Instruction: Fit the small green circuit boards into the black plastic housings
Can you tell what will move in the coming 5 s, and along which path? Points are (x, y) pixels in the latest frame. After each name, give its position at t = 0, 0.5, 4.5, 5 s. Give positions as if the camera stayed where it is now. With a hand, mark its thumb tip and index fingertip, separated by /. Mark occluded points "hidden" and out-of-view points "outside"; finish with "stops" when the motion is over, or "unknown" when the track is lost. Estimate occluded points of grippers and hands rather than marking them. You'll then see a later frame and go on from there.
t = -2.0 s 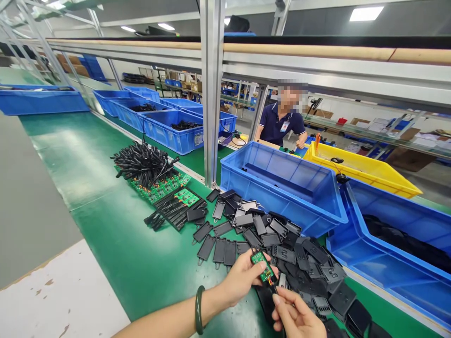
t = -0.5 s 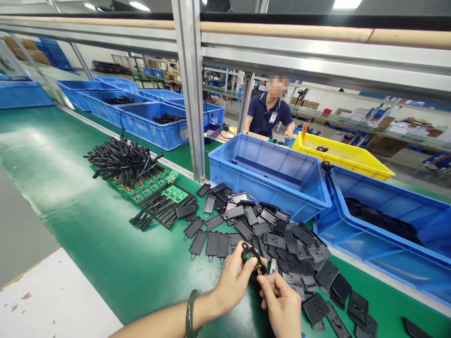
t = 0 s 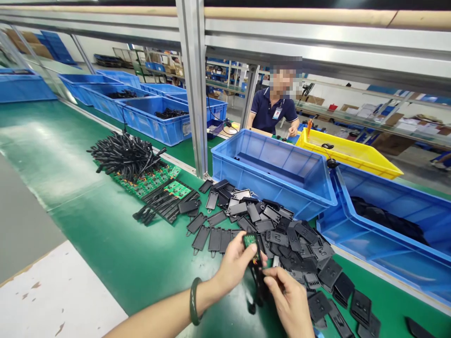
small green circuit board with cables: hidden hidden (180, 196) (209, 220)
short green circuit board panel with cables: (178, 189) (178, 189) (251, 227) (264, 227)
left hand: (257, 244)/(254, 245) (264, 257)/(259, 242) (189, 213)/(191, 222) (219, 230)/(224, 238)
right hand: (261, 276)/(264, 284) (256, 280)/(259, 266) (255, 237)/(241, 243) unknown

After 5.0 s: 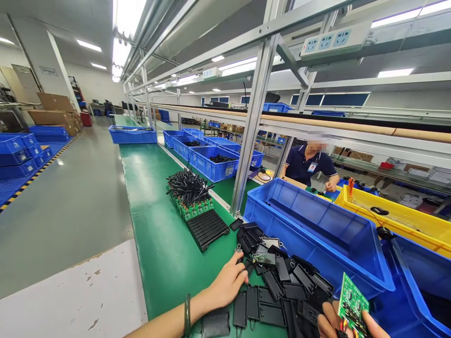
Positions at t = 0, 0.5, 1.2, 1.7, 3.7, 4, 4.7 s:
small green circuit board with cables: (239, 255) (230, 246) (233, 242) (233, 242) hidden hidden hidden
short green circuit board panel with cables: (294, 282) (311, 287) (311, 284) (307, 282) hidden hidden hidden
left hand: (246, 270)/(249, 283) (228, 248)/(225, 246) (314, 279)/(318, 286) (314, 283)/(312, 284) (221, 209)/(218, 204) (215, 203)/(213, 199) (250, 211)/(253, 207)

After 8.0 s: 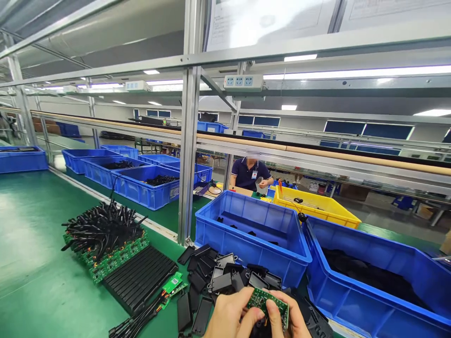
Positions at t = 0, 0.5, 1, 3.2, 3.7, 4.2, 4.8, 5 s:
long green circuit board strip with cables: (268, 305) (276, 298) (265, 313) hidden hidden hidden hidden hidden
left hand: (261, 307)/(265, 307) (276, 336)/(270, 279) (191, 288)/(194, 278) outside/(249, 324) outside/(245, 333) outside/(239, 337) outside/(237, 335) outside

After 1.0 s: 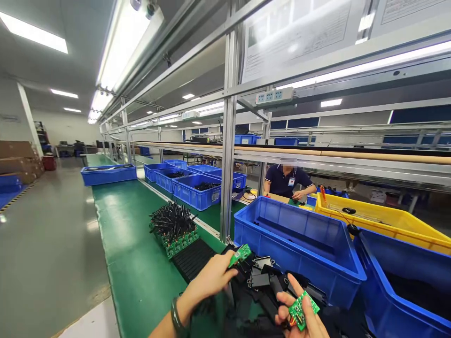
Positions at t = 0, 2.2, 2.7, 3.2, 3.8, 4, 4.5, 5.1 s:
small green circuit board with cables: hidden (284, 336) outside outside outside outside outside (275, 331)
left hand: (235, 273)/(236, 266) (284, 335)/(288, 320) (281, 333)/(285, 327) (282, 329)/(279, 329) (279, 327)/(277, 326) (280, 329)/(276, 329) (278, 330)/(274, 331) outside/(279, 328)

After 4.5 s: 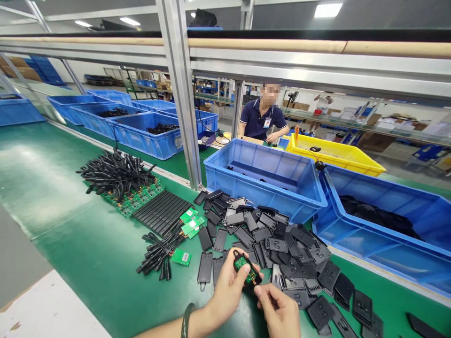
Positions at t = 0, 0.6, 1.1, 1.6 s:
small green circuit board with cables: (245, 269) (247, 258) (253, 268) (257, 272)
black plastic housing: (249, 269) (246, 266) (252, 273) (255, 280)
black plastic housing cover: hidden (292, 286) (266, 280) (276, 286)
left hand: (250, 263)/(246, 260) (255, 264)/(250, 254) (266, 285)/(264, 265) (267, 308)/(269, 275)
right hand: (255, 287)/(255, 304) (286, 272)/(297, 255) (265, 290)/(273, 258) (287, 280)/(281, 272)

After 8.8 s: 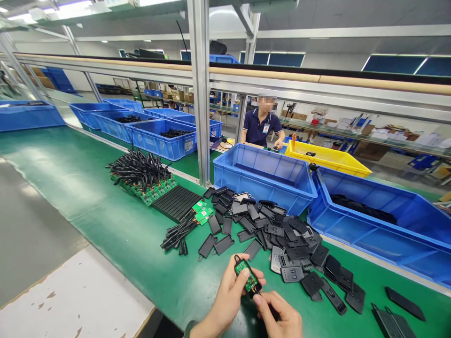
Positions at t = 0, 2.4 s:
right hand: (255, 297)/(254, 309) (257, 299)/(259, 317)

